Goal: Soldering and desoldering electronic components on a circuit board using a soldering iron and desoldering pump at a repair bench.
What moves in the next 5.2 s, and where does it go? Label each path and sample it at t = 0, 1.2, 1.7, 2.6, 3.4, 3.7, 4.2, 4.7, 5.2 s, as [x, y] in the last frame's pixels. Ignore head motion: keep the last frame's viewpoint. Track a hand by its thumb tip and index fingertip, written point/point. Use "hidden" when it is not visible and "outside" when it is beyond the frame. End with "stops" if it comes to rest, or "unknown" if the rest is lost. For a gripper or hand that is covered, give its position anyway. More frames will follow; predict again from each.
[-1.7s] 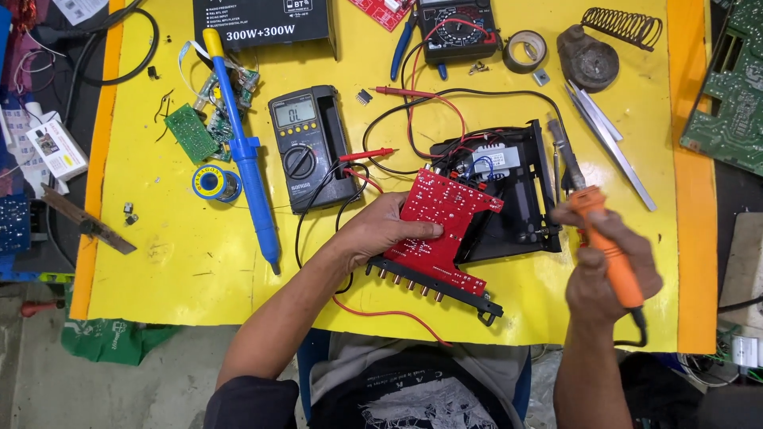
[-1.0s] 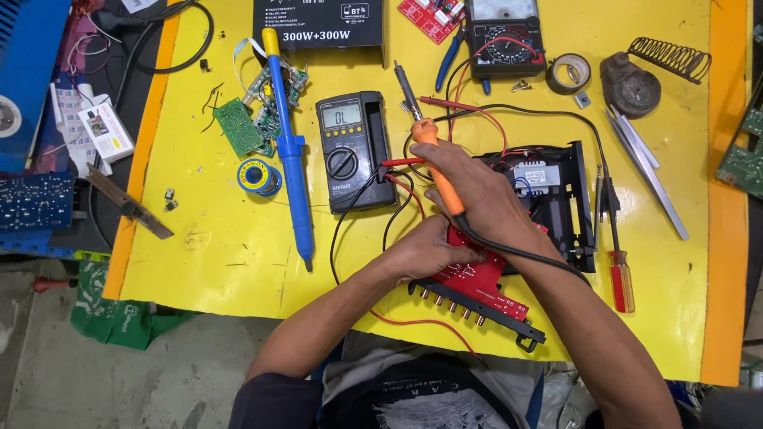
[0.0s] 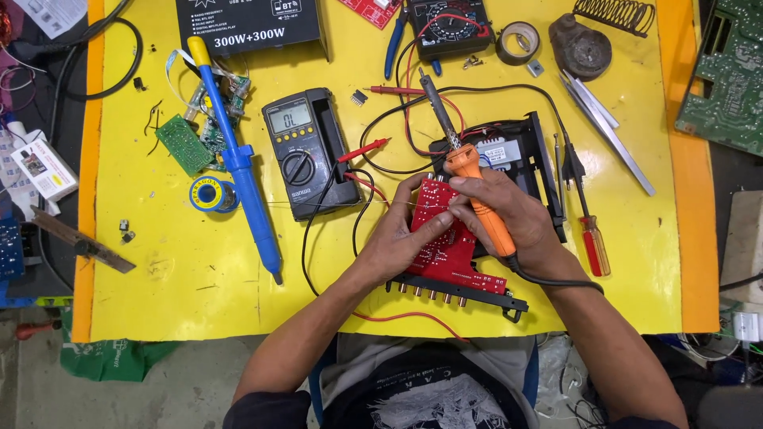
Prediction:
orange soldering iron: [470, 179] [581, 259] [571, 263] [566, 262] [567, 261] [567, 260] [564, 265] stops
thin solder wire: [405, 204] [435, 215] stops
left hand: [444, 219]/[429, 177] [436, 212]/[433, 221] stops
right hand: [455, 208]/[453, 177] [580, 264]/[580, 250] [572, 267]/[565, 255] [567, 266]/[561, 252] [564, 268]/[562, 252] [565, 269]/[562, 251] [559, 275]/[558, 256] stops

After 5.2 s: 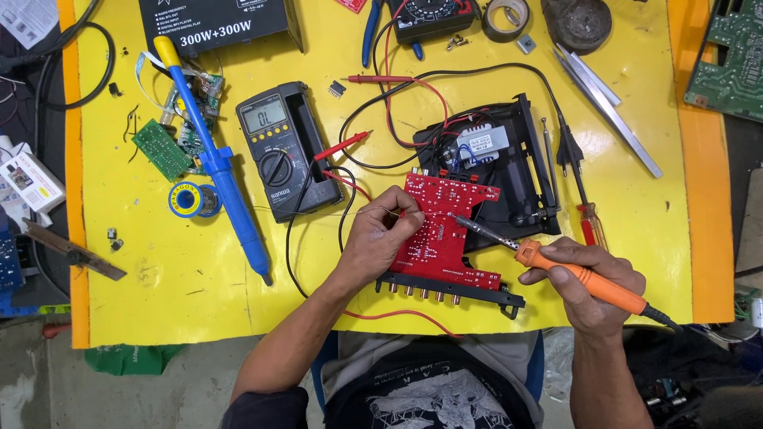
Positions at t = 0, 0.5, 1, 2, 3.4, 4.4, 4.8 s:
orange soldering iron: [551, 261] [560, 260] [557, 261] [741, 77] [694, 16] stops
right hand: [553, 271]/[555, 251] [566, 267]/[562, 247] [563, 268]/[560, 248] [755, 69]/[749, 54] [450, 310]/[460, 262] [459, 303]/[465, 267] [456, 304]/[461, 270]

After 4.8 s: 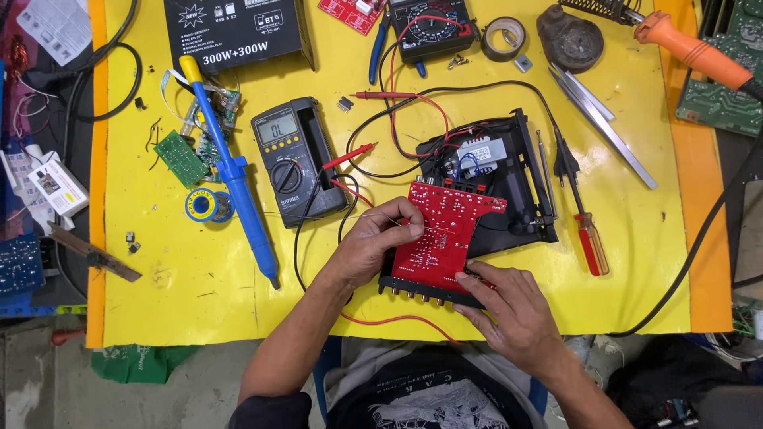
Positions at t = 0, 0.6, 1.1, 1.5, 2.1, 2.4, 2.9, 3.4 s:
thin solder wire: [418, 226] [418, 231] [418, 231] [419, 230] [397, 228] [360, 212] [297, 184] [297, 184]
left hand: [420, 227]/[418, 228] [420, 235]/[416, 236] [420, 235]/[416, 235] [421, 234]/[417, 234] [398, 232]/[401, 227] [340, 218]/[341, 184] [400, 236]/[384, 204] [418, 243]/[419, 222]
right hand: [456, 309]/[461, 274] [453, 310]/[459, 279] [453, 311]/[458, 280] [453, 311]/[459, 279] [458, 299]/[469, 266] [473, 304]/[490, 267] [477, 307]/[489, 269] [480, 302]/[487, 272]

